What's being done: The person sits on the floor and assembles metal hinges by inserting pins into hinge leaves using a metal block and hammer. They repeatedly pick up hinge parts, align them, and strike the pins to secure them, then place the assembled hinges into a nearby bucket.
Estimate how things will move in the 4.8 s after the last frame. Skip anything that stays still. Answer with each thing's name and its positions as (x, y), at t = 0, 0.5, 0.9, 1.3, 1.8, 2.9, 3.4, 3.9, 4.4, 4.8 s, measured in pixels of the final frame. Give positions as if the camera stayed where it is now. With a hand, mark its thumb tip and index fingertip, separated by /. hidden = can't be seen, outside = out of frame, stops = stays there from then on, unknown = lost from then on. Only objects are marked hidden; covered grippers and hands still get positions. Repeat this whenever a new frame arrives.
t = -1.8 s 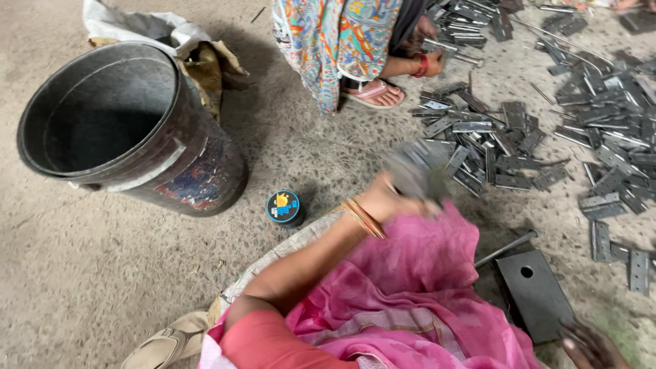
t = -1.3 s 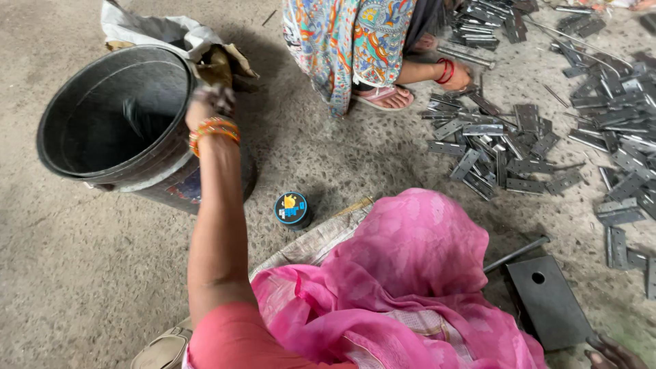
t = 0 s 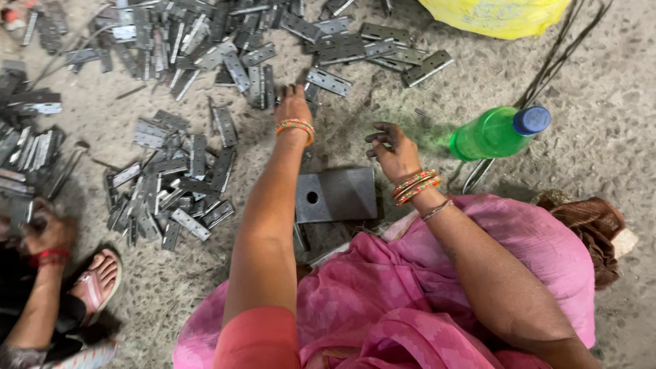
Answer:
steel hinge: (309, 100) (303, 118) (312, 131) (316, 165) (339, 171) (350, 163) (292, 149) (334, 173) (329, 171) (298, 142)
left hand: (298, 92)/(301, 81) (302, 128)/(293, 106) (305, 132)/(304, 117) (316, 176)/(318, 167) (340, 183)/(334, 176) (337, 173)/(341, 170) (309, 174)/(297, 165) (338, 182)/(331, 179) (326, 195)/(319, 190) (311, 173)/(307, 174)
right hand: (376, 140)/(376, 124) (371, 147)/(372, 131) (365, 147)/(367, 131) (370, 144)/(374, 127) (351, 166)/(359, 158) (351, 161)/(361, 146) (366, 139)/(357, 140) (362, 152)/(356, 147) stops

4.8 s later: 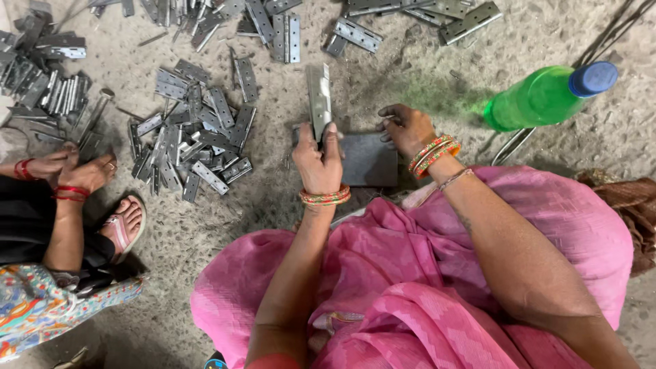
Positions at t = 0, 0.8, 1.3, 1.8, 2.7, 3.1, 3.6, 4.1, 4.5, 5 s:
steel hinge: (320, 100) (376, 131) (390, 137) (386, 138) (385, 136) (389, 104) (369, 108) (332, 91) (217, 235) hidden
left hand: (331, 134)/(327, 136) (383, 154)/(367, 142) (385, 168)/(371, 153) (384, 164)/(371, 137) (376, 149)/(377, 131) (344, 140)/(337, 128) (326, 172)/(308, 161) (327, 99)/(313, 91) (209, 238)/(213, 231) unknown
right hand: (390, 121)/(383, 114) (374, 120)/(381, 108) (395, 136)/(394, 122) (391, 138)/(395, 123) (390, 139)/(389, 122) (390, 102)/(390, 85) (370, 108)/(359, 94) (374, 75)/(370, 72) (378, 90)/(379, 87) unknown

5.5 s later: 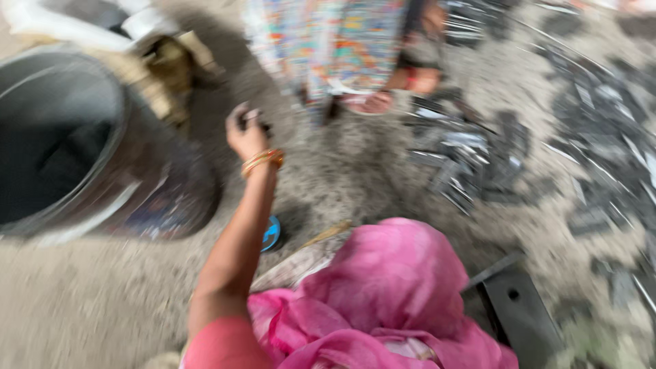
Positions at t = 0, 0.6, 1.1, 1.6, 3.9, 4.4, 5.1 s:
steel hinge leaf: (574, 311) (574, 311) (546, 296) (546, 296) hidden hidden hidden
left hand: (256, 109)/(247, 102) (497, 250)/(504, 246) (523, 298)/(522, 277) (536, 295)/(535, 284) (419, 98)/(423, 89) (581, 309)/(587, 295) (510, 325)/(517, 319)
right hand: (584, 349)/(583, 341) outside/(596, 367) (585, 346)/(592, 342) (594, 352)/(603, 350) (601, 351)/(607, 347) (619, 363)/(626, 358) outside

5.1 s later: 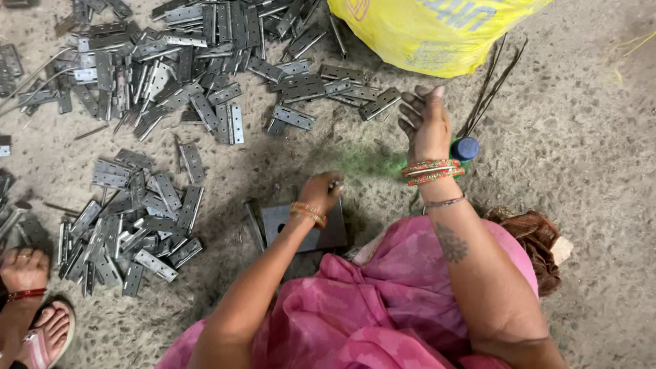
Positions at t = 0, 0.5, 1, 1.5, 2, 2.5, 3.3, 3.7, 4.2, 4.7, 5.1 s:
steel hinge: (380, 104) (385, 97) (369, 125) (290, 165) (307, 209) (304, 203) (309, 218) (321, 207) (312, 209) (329, 227) (329, 227)
left hand: (343, 186)/(339, 176) (393, 107)/(389, 97) (370, 107)/(377, 107) (287, 173)/(281, 158) (295, 206)/(294, 192) (297, 200)/(294, 186) (317, 214)/(309, 203) (318, 200)/(315, 193) (308, 193)/(313, 190) (318, 197)/(310, 187) (319, 188)/(313, 179)
right hand: (439, 90)/(413, 90) (408, 117)/(387, 112) (379, 122)/(368, 117) (358, 116)/(350, 117) (336, 146)/(343, 140) (322, 168)/(334, 155) (315, 201)/(317, 192) (328, 195)/(329, 183) (320, 204)/(317, 192) (342, 185)/(353, 167) (316, 113)/(321, 94)

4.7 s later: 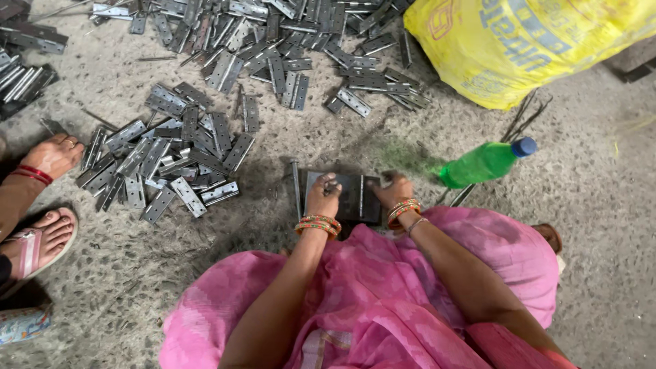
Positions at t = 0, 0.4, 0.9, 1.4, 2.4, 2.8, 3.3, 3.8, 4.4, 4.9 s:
steel hinge: (353, 101) (357, 103) (357, 121) (366, 164) (361, 178) (359, 176) (351, 196) (359, 191) (369, 200) (372, 200)
steel hinge: (366, 81) (366, 81) (366, 81) (366, 81) (366, 81) (366, 81) (366, 81) (366, 81) (366, 83) (364, 119)
left hand: (341, 185)/(335, 175) (348, 175)/(343, 166) (345, 174)/(340, 165) (354, 190)/(345, 169) (361, 194)/(362, 192) (350, 183)/(355, 181) (342, 202)/(338, 201) (359, 199)/(352, 193) (366, 191)/(358, 185) (362, 189)/(355, 185)
right hand: (367, 179)/(380, 166) (362, 110)/(370, 96) (356, 128)/(361, 117) (365, 157)/(364, 149) (360, 170)/(355, 166) (365, 165)/(360, 161) (361, 180)/(368, 170) (371, 160)/(380, 146) (371, 98)/(373, 70) (371, 119)/(370, 111)

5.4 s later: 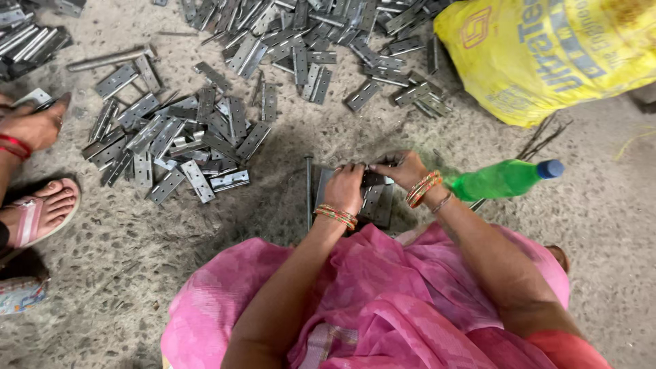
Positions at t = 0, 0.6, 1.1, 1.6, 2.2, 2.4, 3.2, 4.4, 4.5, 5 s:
steel hinge: (375, 172) (384, 186) (381, 184) (366, 192) (365, 192) (364, 191) (365, 192) hidden hidden hidden
steel hinge: (411, 95) (411, 95) (411, 95) (411, 95) (411, 95) (414, 96) (397, 128) (384, 189) (385, 186) (361, 189)
left hand: (357, 187)/(363, 165) (375, 191)/(376, 187) (370, 178)/(375, 175) (346, 197)/(345, 189) (361, 214)/(354, 204) (367, 214)/(358, 203) (357, 202)/(351, 193) (372, 183)/(371, 182) (374, 178)/(373, 176) (355, 198)/(345, 182)
right hand: (372, 167)/(373, 161) (386, 178)/(383, 169) (387, 176)/(383, 167) (371, 180)/(377, 166) (402, 129)/(409, 102) (411, 118)/(405, 88) (384, 138)/(395, 122) (390, 173)/(384, 170) (389, 172)/(385, 168) (368, 190)/(376, 166)

